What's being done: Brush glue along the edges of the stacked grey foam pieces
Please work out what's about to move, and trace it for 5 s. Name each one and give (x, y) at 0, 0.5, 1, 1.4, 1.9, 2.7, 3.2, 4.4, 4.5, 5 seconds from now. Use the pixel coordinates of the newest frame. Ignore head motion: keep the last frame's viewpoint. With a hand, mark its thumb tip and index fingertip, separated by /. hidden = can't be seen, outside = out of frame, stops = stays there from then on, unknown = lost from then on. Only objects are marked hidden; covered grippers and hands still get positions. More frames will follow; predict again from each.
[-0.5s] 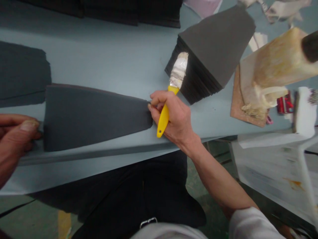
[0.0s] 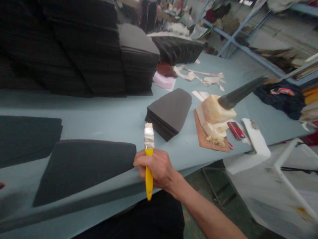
yellow-handled glue brush: (149, 161) (231, 168) (227, 137) (219, 133) (216, 129) (216, 115) (215, 105) (206, 87) (207, 86) (227, 92)
dark grey tapered foam panel: (83, 168) (98, 153) stops
right hand: (140, 163)/(134, 167) (227, 165)/(200, 153) (228, 124)/(215, 134) (218, 120)/(207, 131) (210, 118)/(200, 129) (212, 103)/(204, 115) (213, 95)/(205, 106) (202, 80)/(200, 89) (203, 78)/(200, 87) (220, 81)/(214, 95)

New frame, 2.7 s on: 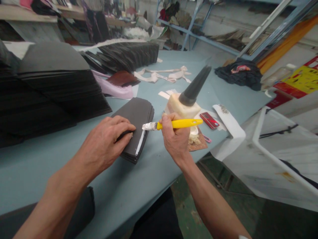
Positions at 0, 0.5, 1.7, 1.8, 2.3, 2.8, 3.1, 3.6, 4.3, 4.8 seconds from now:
yellow-handled glue brush: (172, 124) (170, 112) (161, 92) (161, 90) (175, 96) (141, 102) (119, 112) (98, 119) (110, 115) (114, 108)
left hand: (132, 133)/(135, 132) (131, 133)/(136, 132) (130, 132)/(136, 132) (130, 132)/(136, 132) (129, 131)/(137, 132) (139, 142)/(138, 136) (142, 142)/(140, 133) (139, 143)/(142, 123) (143, 146)/(145, 135) (143, 145)/(141, 135)
right hand: (162, 113)/(161, 126) (163, 102)/(162, 115) (153, 86)/(156, 95) (154, 84)/(156, 93) (163, 86)/(165, 101) (123, 88)/(135, 108) (99, 105)/(114, 119) (75, 116)/(93, 130) (91, 112)/(104, 123) (95, 106)/(108, 116)

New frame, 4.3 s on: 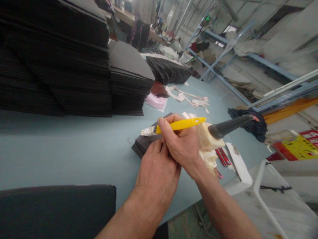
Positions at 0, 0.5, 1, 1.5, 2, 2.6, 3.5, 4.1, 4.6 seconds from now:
yellow-handled glue brush: (173, 126) (184, 123) (180, 126) (174, 131) (175, 135) (176, 141) (174, 143) (178, 132) (184, 121)
left hand: (175, 161)/(177, 151) (175, 160)/(175, 150) (175, 161)/(176, 149) (175, 160)/(178, 144) (175, 159)/(175, 149) (177, 160)/(179, 143) (172, 159)/(180, 147) (175, 159)/(176, 149) (176, 157)/(173, 144)
right hand: (158, 118)/(161, 130) (167, 115)/(171, 127) (163, 120)/(166, 130) (159, 123)/(162, 129) (167, 135)/(165, 135) (160, 137)/(160, 140) (157, 140)/(159, 144) (167, 128)/(166, 132) (173, 117)/(172, 121)

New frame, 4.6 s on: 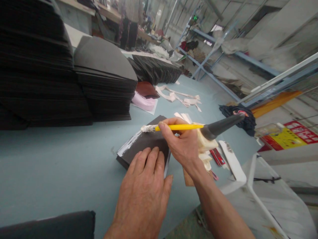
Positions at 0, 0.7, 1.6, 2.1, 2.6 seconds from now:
yellow-handled glue brush: (172, 127) (177, 111) (183, 113) (176, 116) (181, 105)
right hand: (159, 123)/(159, 128) (169, 108)/(169, 113) (170, 108)/(170, 115) (164, 111)/(165, 119) (172, 102)/(173, 109)

